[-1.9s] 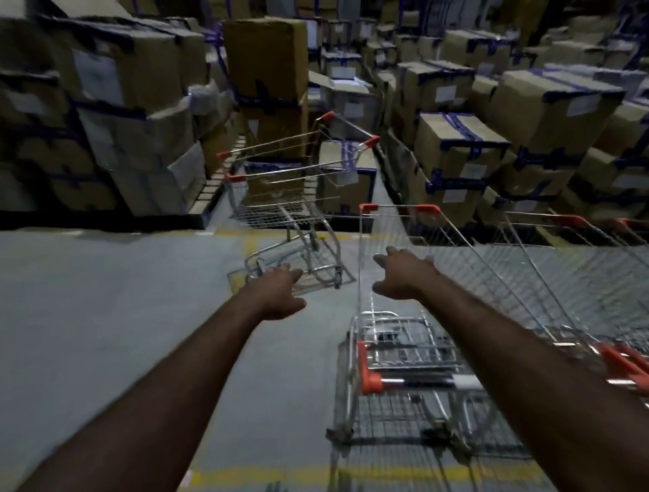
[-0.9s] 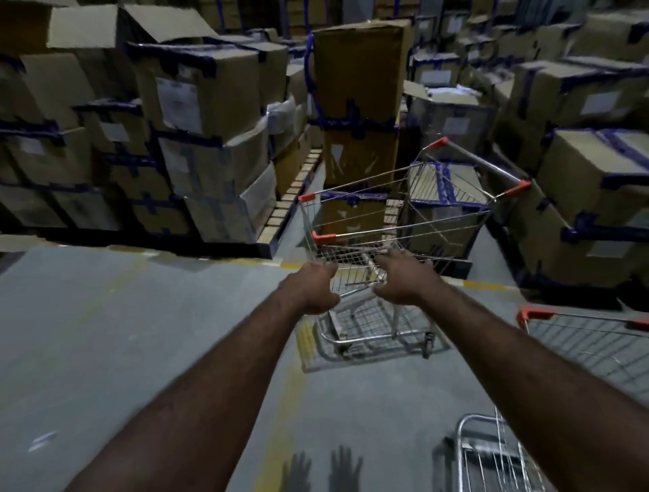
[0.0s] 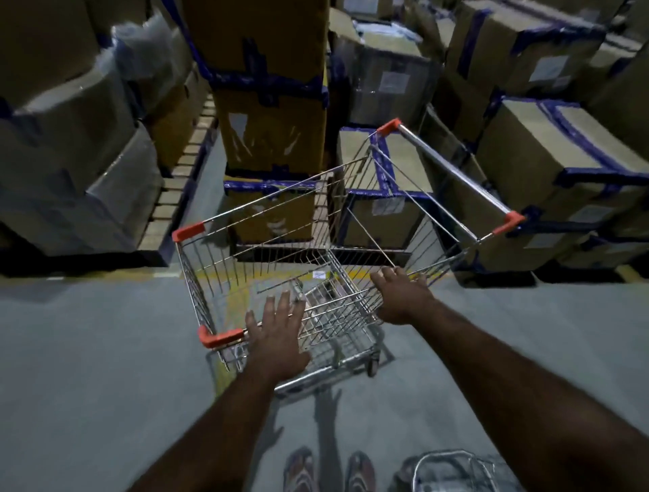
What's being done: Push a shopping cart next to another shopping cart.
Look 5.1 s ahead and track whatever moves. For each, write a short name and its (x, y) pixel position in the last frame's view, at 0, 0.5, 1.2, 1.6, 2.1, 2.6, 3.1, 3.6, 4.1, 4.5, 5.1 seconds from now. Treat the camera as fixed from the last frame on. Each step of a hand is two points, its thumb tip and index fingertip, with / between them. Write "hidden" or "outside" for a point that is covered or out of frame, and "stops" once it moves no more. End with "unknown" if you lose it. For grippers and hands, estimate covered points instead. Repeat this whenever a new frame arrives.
metal shopping cart with red corners: (319, 269) (300, 258) (287, 256) (266, 252) (256, 278) (238, 346) (261, 418) outside outside outside outside
left hand: (315, 348)/(299, 295) (252, 295)/(242, 252) (311, 329)/(312, 274) (401, 286)/(382, 274) (335, 351)/(336, 331) outside outside outside unknown
right hand: (376, 311)/(373, 271) (339, 299)/(335, 273) (412, 287)/(430, 285) (329, 340)/(350, 349) (369, 381)/(363, 351) outside/(299, 443) outside outside outside unknown

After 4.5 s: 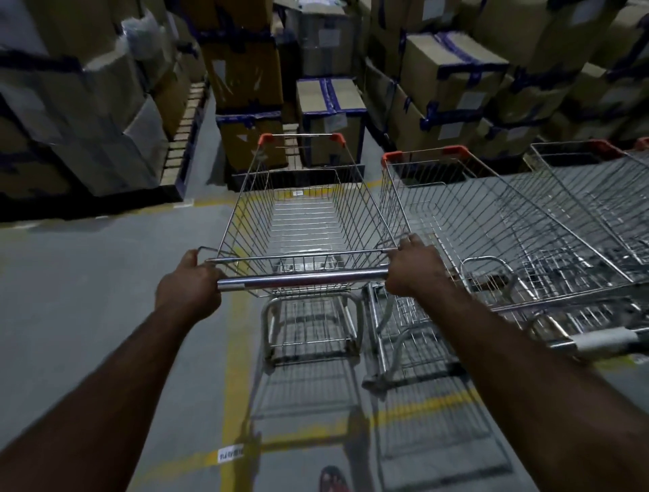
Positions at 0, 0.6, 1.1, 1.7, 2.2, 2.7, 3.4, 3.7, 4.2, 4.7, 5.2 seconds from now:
metal shopping cart with red corners: (304, 238) (282, 301) (298, 341) (314, 321) (316, 319) (313, 318) (308, 315) (308, 323) (314, 330) (315, 332) (320, 341)
left hand: (212, 284)/(225, 276) (165, 382)/(179, 364) (172, 435)/(191, 409) (187, 414)/(205, 387) (188, 413)/(208, 390) (184, 423)/(199, 368) (177, 412)/(186, 392) (176, 424)/(185, 405) (187, 431)/(195, 403) (184, 441)/(191, 414) (190, 451)/(197, 421)
right hand: (387, 280)/(394, 253) (383, 351)/(389, 320) (418, 403)/(410, 354) (447, 373)/(441, 336) (441, 373)/(437, 333) (452, 381)/(441, 311) (465, 355)/(453, 313) (466, 357)/(456, 321) (477, 364)/(465, 332) (476, 365)/(468, 331) (496, 378)/(480, 349)

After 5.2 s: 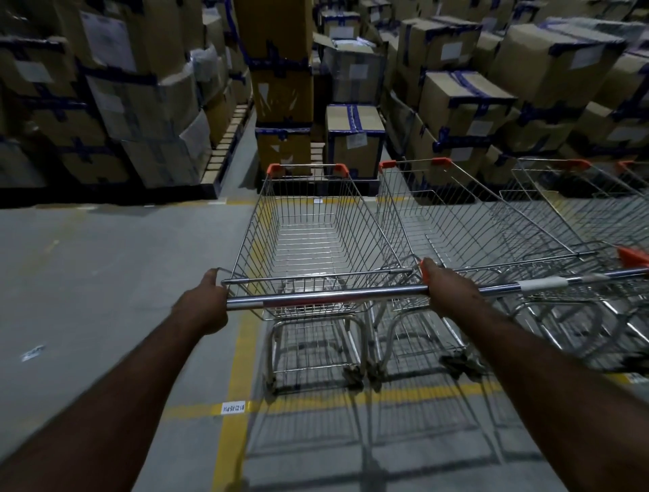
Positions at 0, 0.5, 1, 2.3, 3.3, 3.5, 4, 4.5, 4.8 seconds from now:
metal shopping cart with white handle label: (461, 249) (461, 249) (461, 249) (448, 248) (455, 256) (452, 256) (450, 257) (443, 257) (441, 256)
left hand: (219, 307)/(224, 296) (220, 314)/(228, 306) (217, 316)/(226, 306) (429, 307)/(424, 266) (449, 315)/(441, 303) (449, 316)/(438, 303) (475, 322)/(451, 289) (597, 315)/(587, 285) (621, 311)/(619, 279)
right hand: (438, 293)/(428, 271) (447, 307)/(435, 267) (444, 306)/(433, 273) (500, 306)/(491, 275) (552, 306)/(556, 295) (551, 305)/(554, 295) (603, 254)/(606, 249) (604, 273)/(620, 253) (613, 267)/(628, 263)

